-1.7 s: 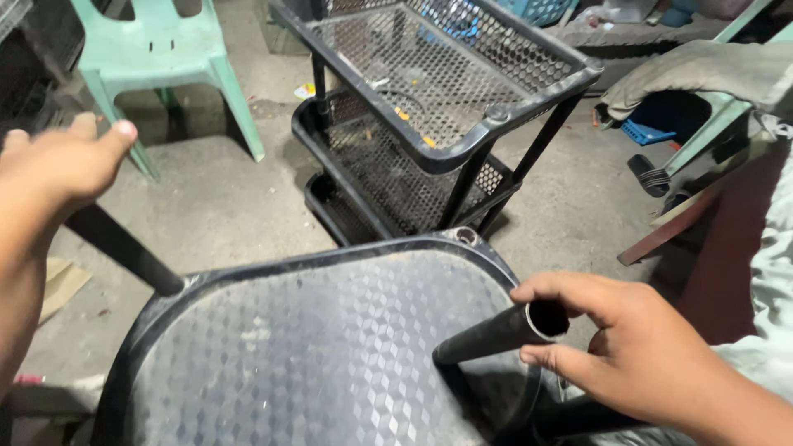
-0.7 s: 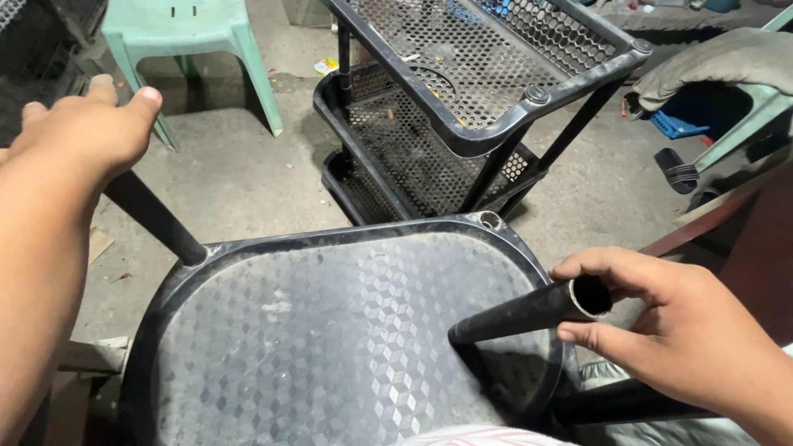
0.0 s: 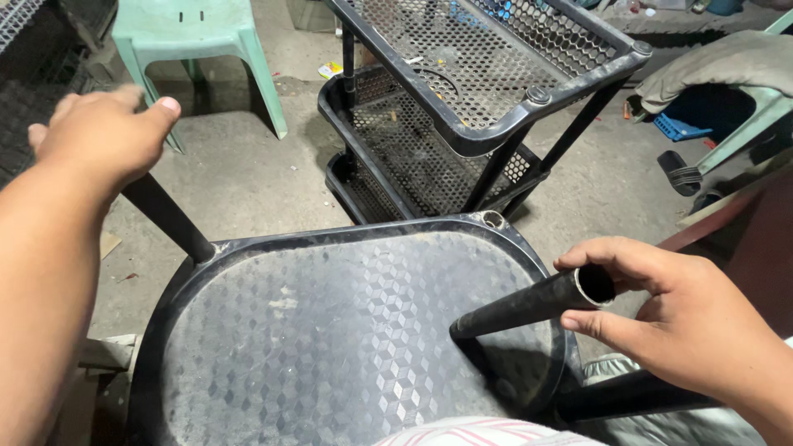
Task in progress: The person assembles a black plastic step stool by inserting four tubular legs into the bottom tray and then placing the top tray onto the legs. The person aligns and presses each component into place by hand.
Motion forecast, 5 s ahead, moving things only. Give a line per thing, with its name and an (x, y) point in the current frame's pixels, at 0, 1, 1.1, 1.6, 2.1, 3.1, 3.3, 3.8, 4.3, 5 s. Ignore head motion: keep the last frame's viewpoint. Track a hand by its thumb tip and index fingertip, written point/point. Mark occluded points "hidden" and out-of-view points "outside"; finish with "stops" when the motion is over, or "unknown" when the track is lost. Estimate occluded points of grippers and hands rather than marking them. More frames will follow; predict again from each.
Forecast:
black tubular leg: (530, 306) (538, 312) (542, 303) (578, 177) (558, 156) (541, 172) (541, 174) (538, 176) (541, 172) (538, 169)
left hand: (165, 102)/(131, 97) (91, 371)/(56, 342) (93, 373)/(60, 342) (127, 396)/(96, 362) (132, 391)/(90, 350) (135, 390)/(94, 347) (135, 393)/(94, 345) (135, 399)/(104, 351) (138, 399)/(104, 353) (124, 400)/(86, 357)
right hand: (563, 320)/(568, 265) (579, 311)/(568, 263) (595, 297)/(586, 249) (619, 164)/(628, 115) (590, 132)/(597, 99) (568, 161)/(560, 128) (557, 139)/(565, 121) (554, 125)/(568, 111) (556, 131)/(566, 117) (552, 137)/(548, 98)

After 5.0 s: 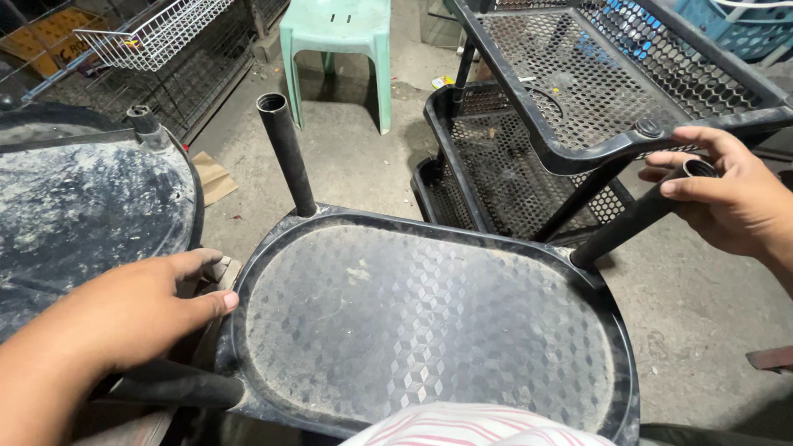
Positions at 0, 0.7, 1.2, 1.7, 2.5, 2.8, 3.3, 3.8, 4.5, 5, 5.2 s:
black tubular leg: (642, 214) (638, 212) (646, 212) (634, 211) (608, 185) (608, 183) (602, 187) (607, 184) (612, 186) stops
left hand: (231, 303)/(212, 265) (235, 302)/(217, 262) (233, 306)/(212, 265) (230, 310)/(213, 273) (213, 314)/(195, 282) (224, 337)/(203, 296) (221, 339)/(199, 298) (225, 333)/(205, 291) (232, 348)/(217, 310) (239, 345)/(215, 302) (243, 344)/(222, 301)
right hand: (667, 184)/(672, 143) (643, 172)/(660, 171) (657, 192)/(679, 183) (636, 179)/(654, 174) (609, 146)/(621, 152) (616, 157)/(633, 148) (605, 134)/(621, 139) (613, 146)/(628, 139) (615, 141)/(635, 138) (649, 78)/(658, 77) (643, 71)/(649, 79)

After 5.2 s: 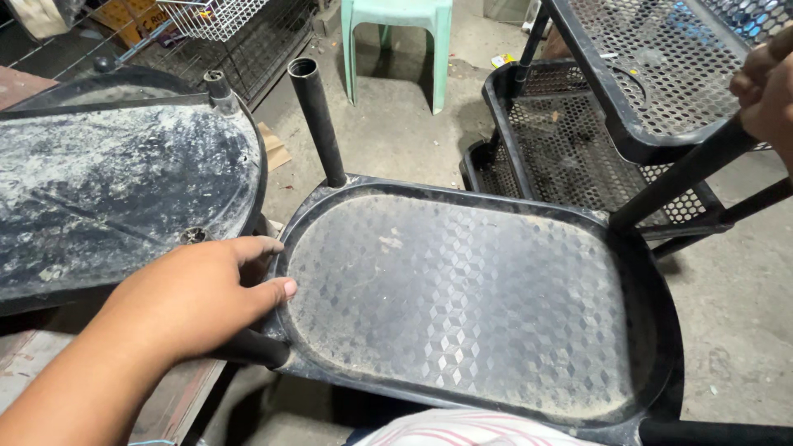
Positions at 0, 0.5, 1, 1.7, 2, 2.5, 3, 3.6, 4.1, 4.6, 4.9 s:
black tubular leg: (719, 435) (719, 435) (719, 435) (719, 435) outside outside outside (633, 373) (474, 378) (328, 353) (330, 338)
black tubular leg: (250, 348) (250, 348) (250, 348) (250, 348) (226, 354) (232, 360) (234, 356) (231, 359) (213, 372) (186, 382) (200, 363)
left hand: (291, 291)/(273, 251) (289, 292)/(274, 254) (300, 305)/(291, 261) (272, 251)/(249, 225) (250, 212)/(241, 200) (241, 216)/(231, 195) (237, 217)/(227, 198) (234, 212)/(230, 193) (250, 224)/(251, 210) (256, 310)/(258, 263) (271, 334)/(264, 308)
right hand: (745, 40)/(752, 49) (768, 28)/(765, 63) (664, 222)/(664, 217) (774, 324)/(764, 312) outside outside outside (792, 318)/(731, 331) (502, 308)/(525, 292) (329, 303)/(349, 285) (342, 289)/(358, 269)

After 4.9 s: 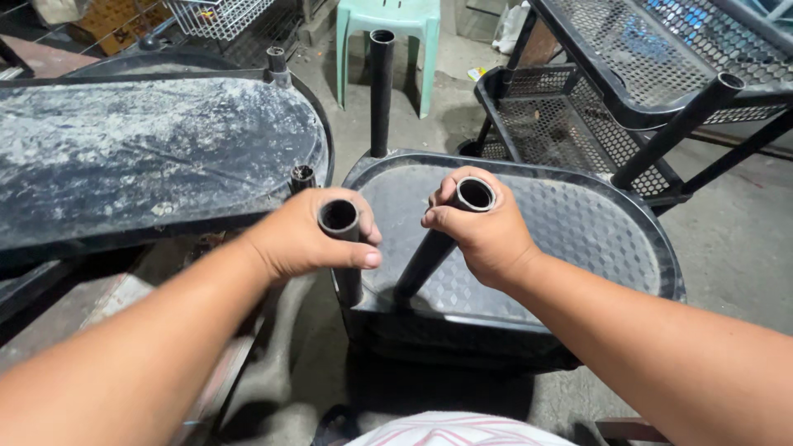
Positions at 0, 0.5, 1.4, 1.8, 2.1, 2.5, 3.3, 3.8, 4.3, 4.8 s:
black tubular leg: (437, 244) (433, 253) (420, 271) (422, 273) (428, 272) (403, 282) (441, 204) (435, 208) (427, 212) (424, 229)
black tubular leg: (344, 258) (346, 259) (346, 264) (349, 257) (361, 214) (348, 265) (423, 292) (426, 226) (509, 246) (615, 259)
left hand: (378, 250)/(367, 232) (391, 244)/(378, 238) (384, 256)/(378, 248) (390, 235)/(380, 236) (408, 242)/(398, 224) (399, 250)/(391, 235) (465, 272)/(471, 235) (468, 215)/(452, 203) (479, 247)/(460, 200) (420, 183)/(406, 140)
right hand: (431, 216)/(446, 198) (429, 221)/(444, 203) (403, 262)/(416, 242) (400, 264)/(410, 245) (413, 246)/(423, 226) (395, 283)/(401, 262) (421, 249)/(413, 210) (408, 278)/(411, 190) (497, 250)/(515, 216) (605, 253)/(620, 244)

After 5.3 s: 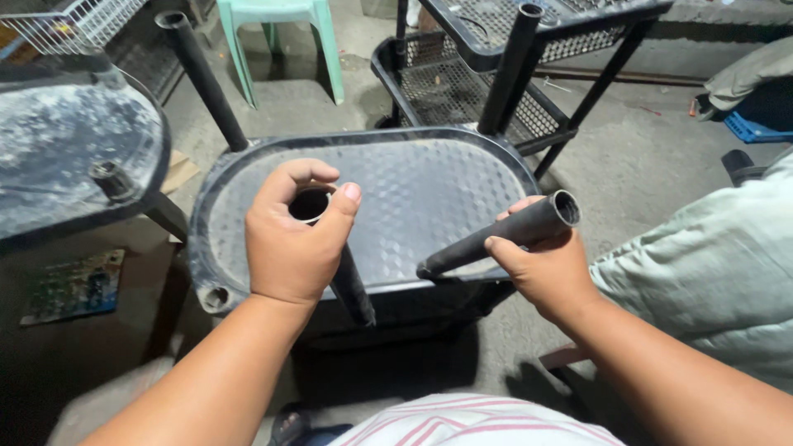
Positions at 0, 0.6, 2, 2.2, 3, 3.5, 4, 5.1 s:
black tubular leg: (339, 263) (373, 237) (371, 237) (373, 236) (374, 229) (374, 233) stops
black tubular leg: (498, 239) (510, 255) (600, 196) (597, 197) (582, 209) (592, 208) (585, 209) (574, 207)
left hand: (353, 186)/(333, 174) (400, 179)/(382, 180) (388, 178)/(387, 182) (391, 176)/(390, 180) (389, 171)/(388, 176) (390, 172)/(389, 177) (386, 174)/(385, 179) (386, 179)/(383, 186)
right hand: (491, 242)/(511, 213) (506, 265)/(522, 234) (591, 197)/(608, 167) (582, 197)/(601, 171) (562, 208)/(571, 192) (575, 214)/(578, 192) (564, 204)/(581, 179) (559, 169)/(582, 171)

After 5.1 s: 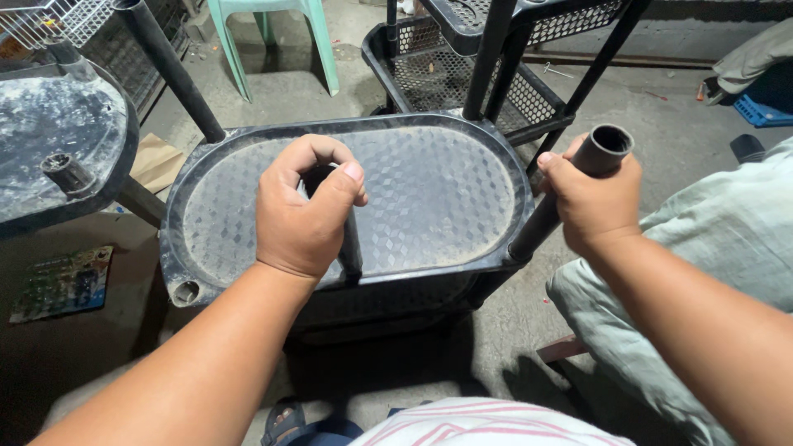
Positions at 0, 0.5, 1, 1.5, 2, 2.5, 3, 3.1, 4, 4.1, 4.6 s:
left hand: (354, 166)/(354, 174) (353, 162)/(351, 165) (350, 150)/(349, 156) (347, 143)/(346, 147) (349, 143)/(349, 149) (335, 141)/(336, 146) (337, 145)/(337, 151) (335, 144)/(335, 151) (334, 148)/(336, 155) (335, 149)/(336, 156) (344, 156)/(343, 162)
right hand: (545, 156)/(569, 157) (565, 163)/(580, 146) (573, 179)/(580, 159) (556, 155)/(582, 149) (550, 171)/(571, 156) (564, 165)/(582, 162) (566, 149)/(590, 147) (565, 150)/(590, 144) outside/(702, 60) outside/(708, 53) outside/(700, 38)

